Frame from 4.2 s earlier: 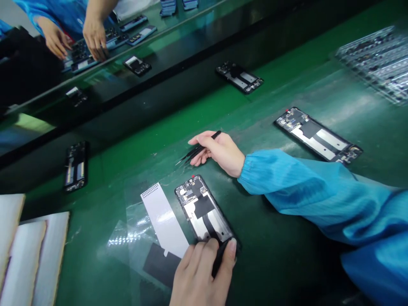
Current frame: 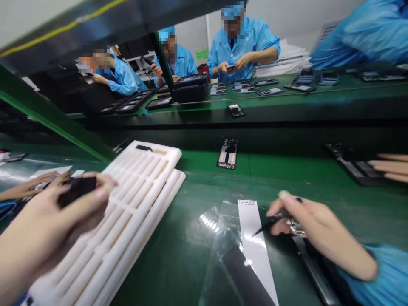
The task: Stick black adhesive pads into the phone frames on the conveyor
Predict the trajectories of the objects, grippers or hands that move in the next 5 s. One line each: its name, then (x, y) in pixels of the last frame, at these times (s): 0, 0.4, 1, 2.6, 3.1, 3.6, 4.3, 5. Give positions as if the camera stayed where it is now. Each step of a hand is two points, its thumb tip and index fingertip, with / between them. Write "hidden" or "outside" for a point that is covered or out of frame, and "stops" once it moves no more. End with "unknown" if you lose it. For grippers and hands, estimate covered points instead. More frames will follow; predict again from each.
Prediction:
black tweezers: (275, 219) (256, 233) (260, 227) hidden hidden (300, 195) (282, 191) (283, 195)
black plastic cover pieces: hidden hidden hidden (232, 296) (236, 287) (210, 246) (249, 226) (250, 225)
right hand: (270, 200)/(264, 223) (251, 227)/(254, 244) (255, 221)/(255, 236) unknown

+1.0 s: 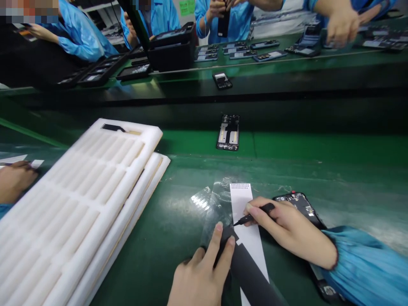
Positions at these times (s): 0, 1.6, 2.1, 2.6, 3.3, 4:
black tweezers: (254, 215) hidden hidden (307, 179) (280, 173) (280, 177)
black plastic cover pieces: hidden outside (227, 304) (195, 244) (240, 212) (242, 211)
left hand: (204, 271)/(229, 239) (197, 294)/(232, 287) (205, 277)/(240, 286) (202, 228)/(201, 219) (225, 212)/(246, 189) (226, 211)/(246, 190)

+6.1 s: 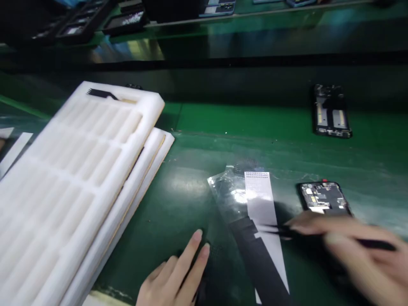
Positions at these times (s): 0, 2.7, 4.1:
black and silver phone frame: (331, 228) (331, 228) (323, 221)

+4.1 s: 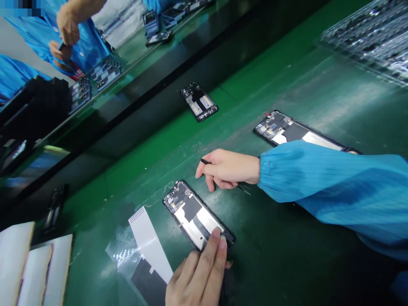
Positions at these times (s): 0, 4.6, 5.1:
black tweezers: (224, 175) hidden (119, 239)
black and silver phone frame: (198, 218) (128, 150) (128, 150)

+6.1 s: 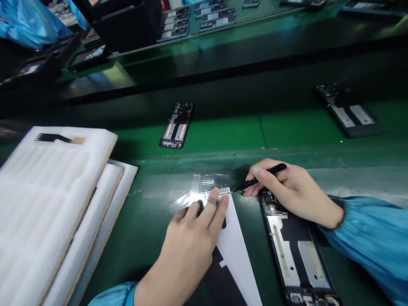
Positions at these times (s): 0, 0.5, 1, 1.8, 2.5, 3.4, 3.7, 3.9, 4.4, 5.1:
black tweezers: (258, 178) (259, 181) (259, 179) (297, 185) (312, 183) (318, 214) (309, 296) outside (218, 294) outside
black plastic cover pieces: (214, 217) (214, 216) (215, 215) (216, 218) (216, 216) (171, 298) outside outside outside outside
left hand: (198, 224)/(224, 198) (199, 222)/(223, 197) (198, 221)/(223, 198) (198, 221)/(220, 197) (198, 221)/(221, 199) (180, 246)/(196, 219) outside outside/(185, 298) outside/(194, 289) outside
right hand: (250, 171)/(250, 196) (252, 174)/(249, 195) (250, 173)/(247, 188) (297, 172)/(280, 185) (306, 176)/(289, 198) (331, 223)/(306, 222) (299, 285)/(278, 277) outside (216, 287)/(210, 298) outside

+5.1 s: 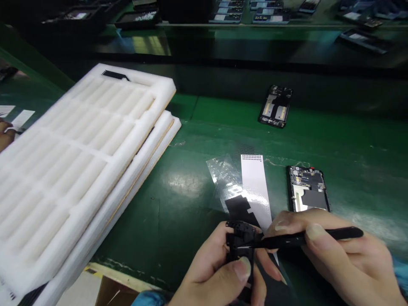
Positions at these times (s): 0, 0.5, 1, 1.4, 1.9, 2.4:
black tweezers: (300, 240) (326, 252) (329, 243) (328, 243) (341, 253) (406, 190)
black plastic cover pieces: (241, 253) (253, 254) (258, 250) (262, 250) (261, 249) (287, 248)
left hand: (251, 261)/(267, 247) (264, 266)/(276, 241) (273, 260)/(283, 236) (277, 261)/(288, 241) (266, 247)/(283, 237) (293, 244)/(306, 263)
right hand: (307, 228)/(279, 236) (336, 246)/(303, 242) (346, 232)/(307, 238) (344, 235)/(312, 237) (347, 256)/(324, 254) (389, 156)/(362, 150)

